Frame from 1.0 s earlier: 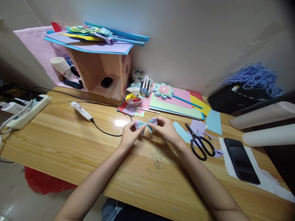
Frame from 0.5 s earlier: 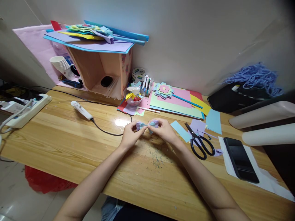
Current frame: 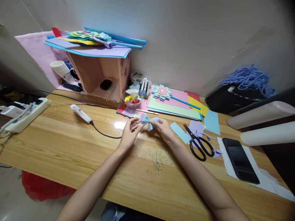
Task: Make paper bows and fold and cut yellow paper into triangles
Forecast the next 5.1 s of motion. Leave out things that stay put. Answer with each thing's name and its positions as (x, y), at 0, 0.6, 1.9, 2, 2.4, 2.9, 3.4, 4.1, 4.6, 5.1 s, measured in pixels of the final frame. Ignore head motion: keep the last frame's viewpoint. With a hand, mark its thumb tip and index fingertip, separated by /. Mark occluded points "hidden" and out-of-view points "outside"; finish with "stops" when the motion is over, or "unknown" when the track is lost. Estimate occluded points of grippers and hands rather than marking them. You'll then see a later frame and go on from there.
blue and purple paper bow: (149, 122) (147, 122) (145, 124) (145, 124) (144, 123) (144, 124) (143, 127) stops
left hand: (142, 126)/(139, 120) (144, 128)/(140, 124) (147, 133)/(144, 132) (146, 132)/(144, 133) (146, 132)/(145, 132) (146, 131)/(146, 132) (143, 126)/(140, 129) (145, 128)/(140, 133) (144, 128)/(140, 132) (146, 129)/(142, 130)
right hand: (150, 122)/(150, 125) (151, 122)/(151, 124) (148, 128)/(149, 126) (147, 128)/(148, 127) (147, 127)/(148, 126) (146, 126)/(147, 126) (145, 128)/(146, 129) (145, 128)/(145, 129) (146, 126)/(146, 124) (148, 125)/(149, 125)

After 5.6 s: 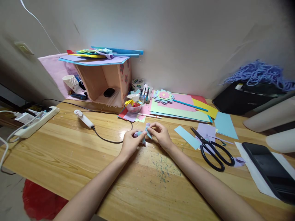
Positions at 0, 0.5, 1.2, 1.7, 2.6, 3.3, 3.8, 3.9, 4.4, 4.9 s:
blue and purple paper bow: (145, 133) (144, 133) (145, 129) (145, 131) (170, 123) (165, 123) stops
paper flower with blue stem: (164, 96) (164, 96) (164, 96) (163, 96) (232, 102) (290, 101) (267, 99) (266, 99) (276, 99) (260, 93)
pink paper sheet: (181, 102) (181, 102) (181, 102) (181, 102) (181, 102) (193, 94) (196, 85) (204, 75) (252, 81) hidden
left hand: (147, 133)/(146, 135) (146, 132)/(145, 136) (144, 130)/(143, 130) (144, 130)/(143, 131) (171, 121)/(168, 121) (176, 111)/(176, 111) (171, 103)/(171, 101) (171, 100)/(170, 96) (173, 113)/(173, 109) (173, 111)/(171, 111)
right hand: (147, 129)/(150, 130) (147, 128)/(150, 130) (148, 127)/(148, 130) (188, 104)/(185, 101) (253, 152)/(247, 148) (263, 156)/(260, 151) (257, 156)/(253, 151) (257, 156)/(253, 151) (260, 157)/(255, 151) (261, 149)/(250, 143)

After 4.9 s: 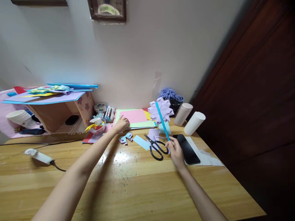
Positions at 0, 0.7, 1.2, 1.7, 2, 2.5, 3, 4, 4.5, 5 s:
paper flower with blue stem: (160, 110) (130, 115) stops
stack of colored paper: (136, 123) (136, 122) (138, 117) (138, 117) (138, 118) (138, 119) (138, 119) (137, 117) stops
left hand: (130, 127)/(130, 127) (131, 129)/(132, 128) (132, 122)/(131, 118) unknown
right hand: (169, 140)/(168, 138) (149, 120)/(147, 118) (149, 127)/(148, 126) (148, 128)/(147, 126) (149, 128)/(148, 126) (151, 123)/(150, 123) (149, 124)/(149, 124) (146, 127)/(145, 126) (145, 121)/(144, 122) (147, 126)/(147, 126)

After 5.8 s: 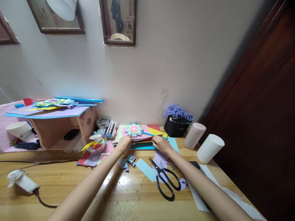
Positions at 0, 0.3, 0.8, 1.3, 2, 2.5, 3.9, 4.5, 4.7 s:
right hand: (155, 141)/(153, 143) (154, 142)/(153, 143) (153, 141)/(154, 144) (154, 147)/(152, 147) (154, 147)/(154, 149) (154, 140)/(153, 140) (154, 148)/(154, 150) (152, 145)/(152, 147) (153, 143)/(152, 145)

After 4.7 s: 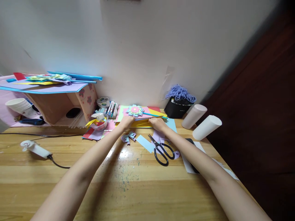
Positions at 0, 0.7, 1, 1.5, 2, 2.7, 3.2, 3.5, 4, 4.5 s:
stack of colored paper: (142, 115) (142, 111) (143, 111) (144, 111) (142, 110) (141, 118) (138, 123) stops
yellow paper sheet: (142, 122) (149, 113) (144, 165) (146, 178) (146, 178) (146, 178) (146, 180) (143, 181) (130, 168) (121, 181)
yellow paper sheet: (141, 126) (141, 126) (141, 126) (143, 128) (142, 125) (138, 128) (146, 133) stops
left hand: (131, 121)/(133, 123) (131, 118)/(131, 119) (130, 115)/(131, 117) (130, 115)/(131, 116) (130, 114)/(131, 115) (132, 125)/(133, 126) (116, 169)/(117, 153) (113, 163)/(114, 152) (106, 155)/(106, 147) (99, 158)/(102, 152)
right hand: (152, 122)/(151, 124) (177, 102)/(172, 101) (181, 187)/(168, 185) (151, 140)/(149, 133) (147, 128)/(141, 124) (147, 130)/(145, 126) (164, 151)/(167, 146) (165, 149)/(166, 147) (157, 156)/(154, 146) (131, 146)/(130, 137)

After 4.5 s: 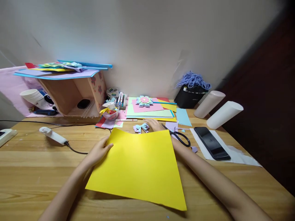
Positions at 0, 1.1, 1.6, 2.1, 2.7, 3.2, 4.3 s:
blue and purple paper bow: (142, 128) (148, 116) stops
yellow paper sheet: (140, 165) (142, 151) (141, 151) (142, 142) (137, 143) (137, 142) (137, 140)
black scissors: (177, 136) (180, 131) stops
left hand: (114, 144)/(116, 139) (118, 139)/(116, 136) (117, 138)/(117, 136) (124, 148)/(127, 139) (125, 148)/(127, 138) (129, 153)/(133, 142) (138, 176)/(147, 158)
right hand: (145, 133)/(143, 124) (184, 135)/(181, 128) (168, 139)/(164, 139) (169, 144)/(157, 136) (165, 155)/(152, 150) (162, 157)/(151, 151) unknown

